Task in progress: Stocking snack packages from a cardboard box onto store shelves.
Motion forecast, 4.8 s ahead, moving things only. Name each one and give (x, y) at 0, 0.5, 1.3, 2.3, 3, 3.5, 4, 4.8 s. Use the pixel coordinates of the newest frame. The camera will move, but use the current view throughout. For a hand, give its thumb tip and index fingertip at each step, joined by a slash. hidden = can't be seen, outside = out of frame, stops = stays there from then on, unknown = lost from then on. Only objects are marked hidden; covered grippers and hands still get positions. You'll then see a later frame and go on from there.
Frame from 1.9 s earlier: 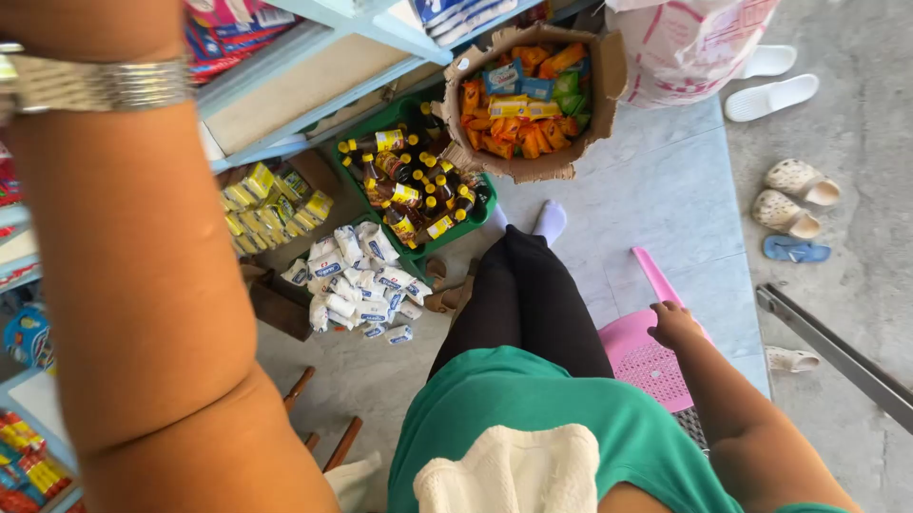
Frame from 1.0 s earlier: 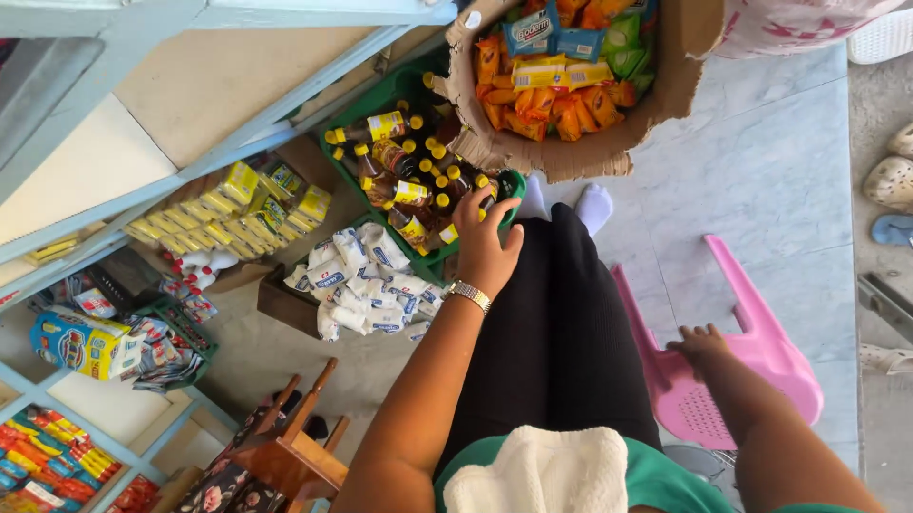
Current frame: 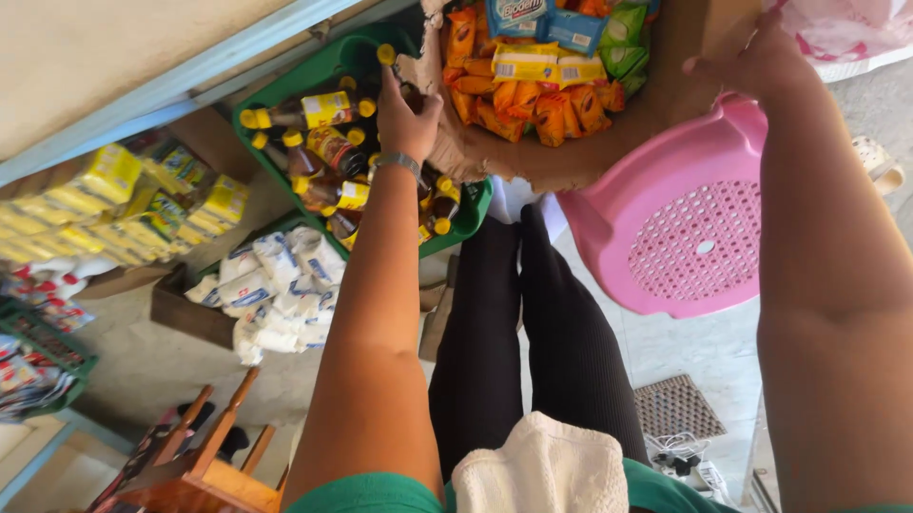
torn cardboard box of snacks: (571, 74) (560, 75) (544, 87) (530, 103) (596, 328) (809, 446) (798, 488) (711, 402)
left hand: (435, 97)/(381, 65) (438, 112)/(429, 125) (448, 102)/(442, 118) (433, 139)/(429, 141) (441, 303)/(437, 328) (598, 400)/(589, 388) (580, 376)/(583, 390) (524, 296)/(528, 291)
right hand: (699, 67)/(775, 5) (688, 74)/(689, 49) (695, 58)/(718, 45) (673, 61)/(708, 72) (792, 266)/(821, 274) outside outside (903, 313)/(912, 326)

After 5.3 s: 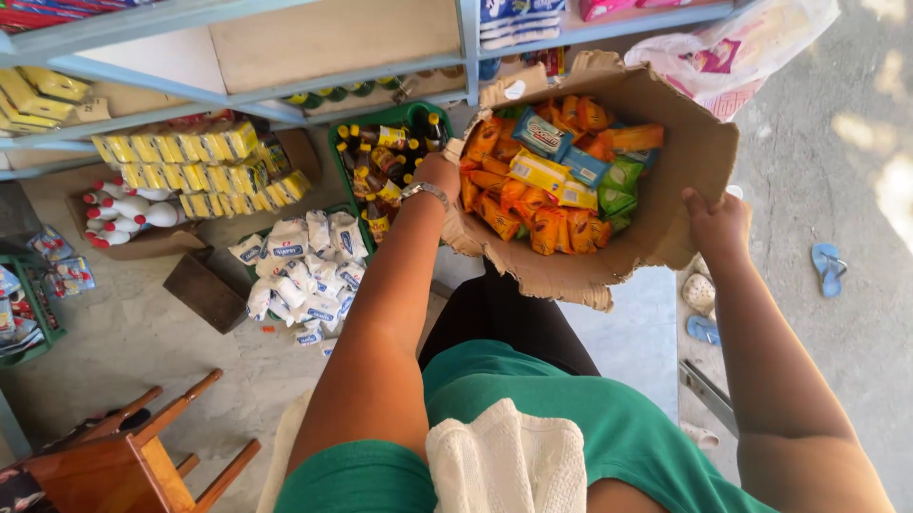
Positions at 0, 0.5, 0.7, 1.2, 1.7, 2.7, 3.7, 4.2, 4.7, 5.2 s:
torn cardboard box of snacks: (585, 178) (549, 146) (549, 144) (524, 159) (535, 173) (561, 147) (560, 148) (538, 175) stops
yellow twin snack pack: (552, 181) (552, 181) (552, 181) (552, 181) (552, 181) (552, 181) (516, 183) (535, 213) (558, 233) (593, 186)
left hand: (448, 164)/(446, 174) (439, 176)/(429, 197) (440, 172)/(426, 187) (426, 199)/(415, 208) (440, 200)/(423, 220) (464, 244)/(430, 190) (459, 245)/(442, 198) unknown
right hand: (688, 190)/(695, 196) (661, 107)/(675, 107) (661, 108)/(673, 110) (653, 127)/(663, 130) (656, 146)/(673, 150) (535, 180)/(529, 141) (548, 198)/(536, 174) (553, 224)/(543, 199) (557, 242)/(544, 214) (591, 194)/(580, 144)

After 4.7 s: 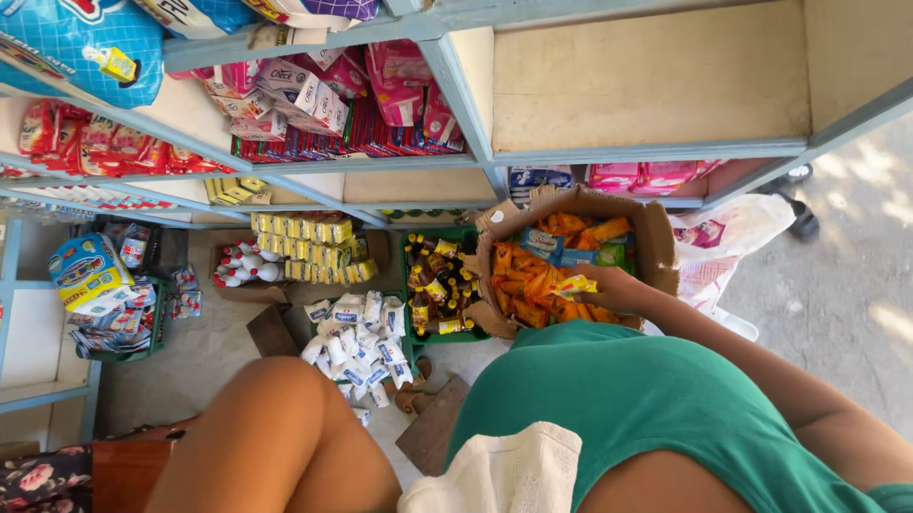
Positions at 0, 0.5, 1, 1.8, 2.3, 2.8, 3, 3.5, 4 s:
yellow twin snack pack: (575, 286) (582, 221) (592, 212) (576, 228) (567, 270) (576, 262) (564, 256) stops
right hand: (577, 302)/(569, 280) (590, 239)/(584, 207) (618, 207)/(611, 184) (628, 215)/(620, 203) (590, 270)/(599, 251) (602, 276)/(611, 256) (593, 299)/(587, 280) (571, 305)/(561, 275) (562, 294)/(565, 263)

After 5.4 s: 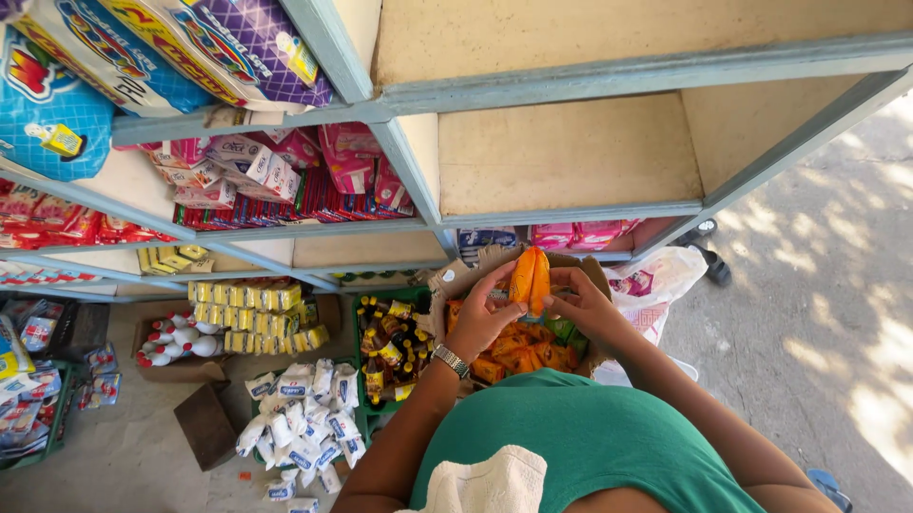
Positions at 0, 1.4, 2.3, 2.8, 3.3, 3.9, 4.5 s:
orange twin snack pack: (529, 279) (547, 16) outside outside outside outside outside
left hand: (525, 308)/(516, 265) (546, 111)/(499, 15) (471, 30)/outside (451, 18)/outside (454, 18)/outside (459, 31)/outside (475, 20)/outside
right hand: (547, 299)/(544, 274) (566, 99)/outside (495, 42)/outside (480, 22)/outside outside outside outside

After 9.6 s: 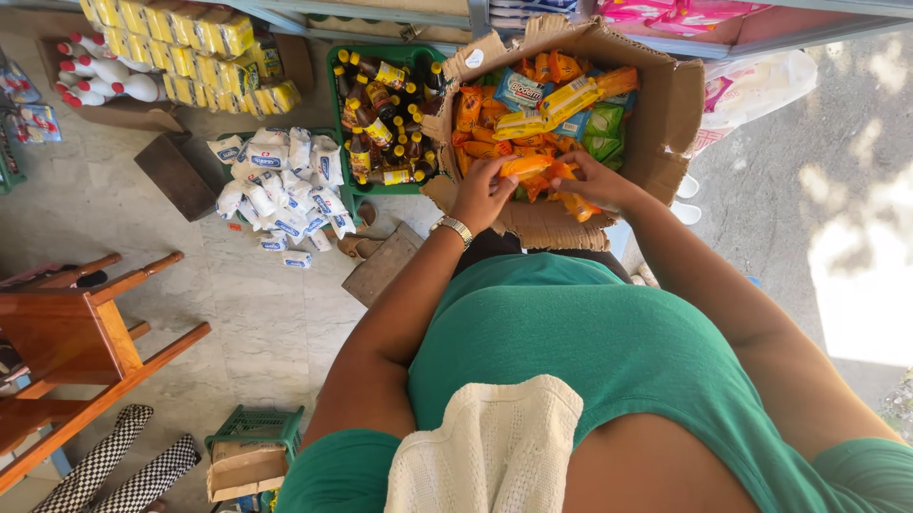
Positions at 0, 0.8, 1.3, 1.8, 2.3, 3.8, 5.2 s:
orange twin snack pack: (544, 177) (550, 150) (559, 142) (550, 151) (555, 155) outside hidden
left hand: (517, 179)/(514, 158) (484, 139)/(486, 136) (487, 150)/(504, 132) (499, 175)/(508, 139) (536, 192)/(529, 143) (745, 144)/outside unknown
right hand: (554, 180)/(556, 162) (609, 164)/(594, 131) (632, 156)/(616, 124) (603, 174)/(592, 142) (583, 188)/(581, 147) (870, 113)/outside unknown

